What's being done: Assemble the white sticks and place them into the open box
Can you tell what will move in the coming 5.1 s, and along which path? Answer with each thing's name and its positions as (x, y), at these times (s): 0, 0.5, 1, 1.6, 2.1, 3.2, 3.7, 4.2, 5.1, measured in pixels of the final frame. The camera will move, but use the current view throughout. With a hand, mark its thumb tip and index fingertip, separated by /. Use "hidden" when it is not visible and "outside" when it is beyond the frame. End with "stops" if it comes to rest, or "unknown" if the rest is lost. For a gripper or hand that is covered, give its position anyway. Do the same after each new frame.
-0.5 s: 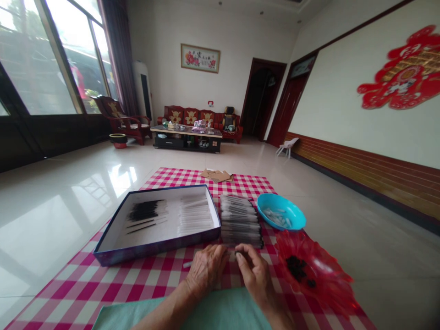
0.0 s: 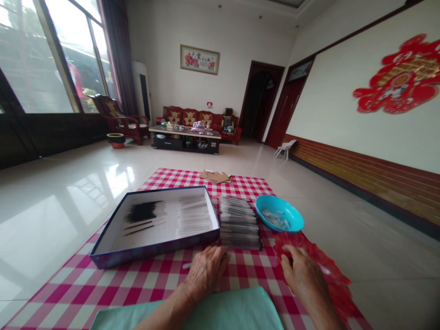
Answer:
translucent white pen barrel: (206, 261) (207, 262) (204, 261) (204, 261) (199, 257) (129, 218) (142, 215) (227, 248) (217, 262)
thin black pen refill: hidden (231, 257) (228, 259) hidden hidden (155, 215) hidden hidden hidden
left hand: (225, 259)/(226, 261) (228, 262)/(233, 256) (225, 261)/(226, 265) (227, 261)/(225, 264) (220, 252)/(223, 251) (155, 214)/(154, 217) (166, 215)/(171, 214) (213, 224)/(207, 223) (227, 265)/(230, 266)
right hand: (287, 253)/(282, 248) (237, 259)/(232, 259) (240, 258)/(231, 258) (248, 220)/(244, 222) (242, 236)/(237, 237) (236, 264)/(238, 247) (238, 265)/(235, 249) (247, 271)/(237, 260) (242, 259)/(239, 270)

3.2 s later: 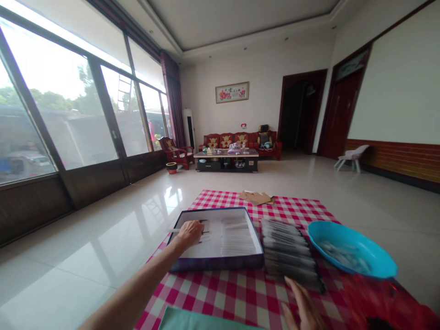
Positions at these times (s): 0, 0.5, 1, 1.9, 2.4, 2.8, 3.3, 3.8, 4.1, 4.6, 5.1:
translucent white pen barrel: (184, 232) (193, 230) (271, 274) (263, 290) (264, 293) (266, 302) (269, 299) (266, 297) (271, 303) (268, 301) (269, 309)
small translucent pen grip: hidden hidden hidden hidden hidden hidden hidden hidden (291, 295) (292, 290) (304, 286)
left hand: (202, 231)/(202, 234) (211, 232)/(215, 233) (253, 245)/(247, 243) (275, 297)/(278, 299) (278, 296)/(274, 299) (281, 298)/(279, 310) (286, 300)/(284, 315) (279, 297)/(283, 307) (285, 300)/(280, 314) (279, 296)/(281, 303) (285, 300)/(282, 318)
right hand: (288, 302)/(287, 279) (290, 304)/(283, 282) (299, 310)/(286, 293) (292, 293)/(290, 306) (288, 293)/(291, 306) (291, 292)/(292, 306) (294, 289)/(289, 294) (291, 289)/(286, 296) (293, 291)/(283, 293) (289, 290)/(284, 291) (303, 290)/(295, 287)

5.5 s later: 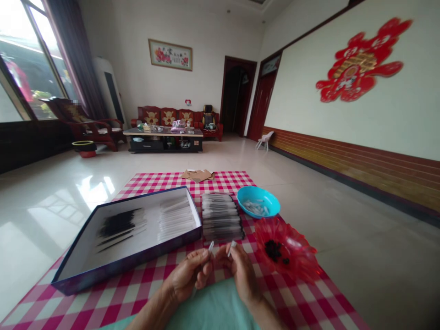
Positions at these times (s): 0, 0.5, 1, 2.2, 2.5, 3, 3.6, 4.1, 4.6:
translucent white pen barrel: (203, 267) (203, 266) (204, 264) (207, 266) (188, 237) (168, 206) hidden hidden hidden
small translucent pen grip: (232, 247) (249, 222) hidden hidden hidden hidden hidden hidden hidden
left hand: (209, 251)/(206, 264) (210, 250)/(208, 259) (210, 253)/(209, 257) (213, 261)/(220, 251) (194, 236)/(199, 237) (178, 206)/(177, 207) (176, 204)/(176, 204) (205, 233)/(209, 233) (206, 253)/(210, 250)
right hand: (232, 246)/(224, 252) (250, 226)/(244, 223) (256, 206)/(250, 201) (224, 244)/(218, 246) (228, 239)/(222, 239) (223, 243)/(216, 241) (222, 244)/(214, 244) (228, 249)/(221, 240) (229, 248)/(222, 239)

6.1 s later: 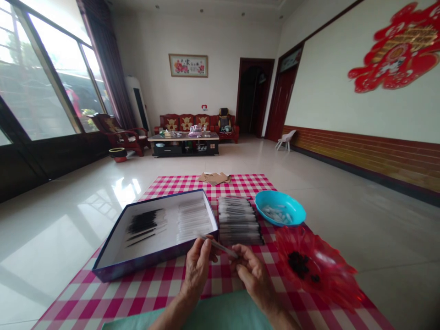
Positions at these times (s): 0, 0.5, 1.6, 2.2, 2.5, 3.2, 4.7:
translucent white pen barrel: (221, 247) (219, 245) (208, 266) (208, 265) stops
left hand: (209, 240)/(213, 240) (233, 273)/(232, 283) (225, 261)/(228, 263) (226, 261)/(228, 264) (226, 260)/(228, 263) (225, 260)/(228, 263) (223, 259)/(227, 260)
right hand: (235, 262)/(233, 249) (244, 248)/(239, 252) (235, 256)/(232, 250) (235, 252)/(232, 256) (235, 256)/(232, 250) (233, 256)/(231, 256) (290, 248)/(287, 246)

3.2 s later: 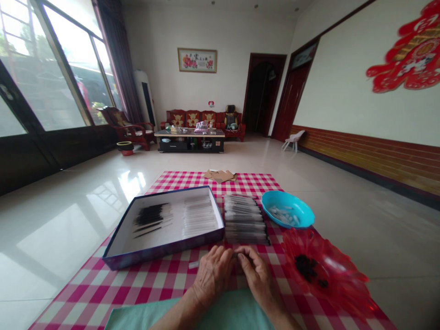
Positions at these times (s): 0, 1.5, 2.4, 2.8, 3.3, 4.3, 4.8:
translucent white pen barrel: (213, 260) (211, 259) (214, 263) (209, 262) (206, 263) (166, 274) (192, 268)
thin black pen refill: hidden hidden hidden (237, 256) (234, 256) (219, 264) (226, 265)
left hand: (231, 258)/(234, 261) (228, 257)/(232, 258) (236, 266)/(241, 259) (231, 260)/(234, 262) (230, 261)/(233, 262) (195, 270)/(203, 266) (221, 266)/(218, 273)
right hand: (239, 254)/(236, 254) (298, 250)/(295, 248) (248, 257)/(247, 262) (249, 258)/(243, 247) (244, 259)/(241, 247) (241, 263)/(235, 262) (239, 265)/(233, 265)

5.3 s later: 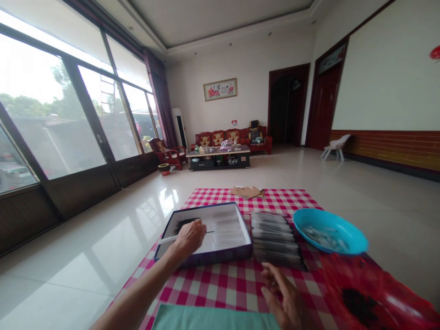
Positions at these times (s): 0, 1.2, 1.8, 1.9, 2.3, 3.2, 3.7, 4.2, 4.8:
translucent white pen barrel: (180, 237) (255, 273) (250, 273) (251, 274) (251, 277) (252, 285) (251, 280) (254, 286) (252, 280)
left hand: (204, 233)/(203, 239) (241, 228)/(240, 223) (261, 276)/(265, 272) (261, 278)/(263, 280) (258, 277)/(259, 285) (267, 283)/(260, 292) (258, 277)/(261, 286) (265, 280)/(259, 290) (261, 279)/(264, 287)
right hand: (267, 290)/(265, 267) (270, 279)/(260, 283) (275, 272)/(269, 271) (276, 271)/(270, 269) (273, 270)/(270, 279) (271, 270)/(271, 281) (269, 269)/(267, 274) (271, 272)/(262, 274) (269, 269)/(267, 274)

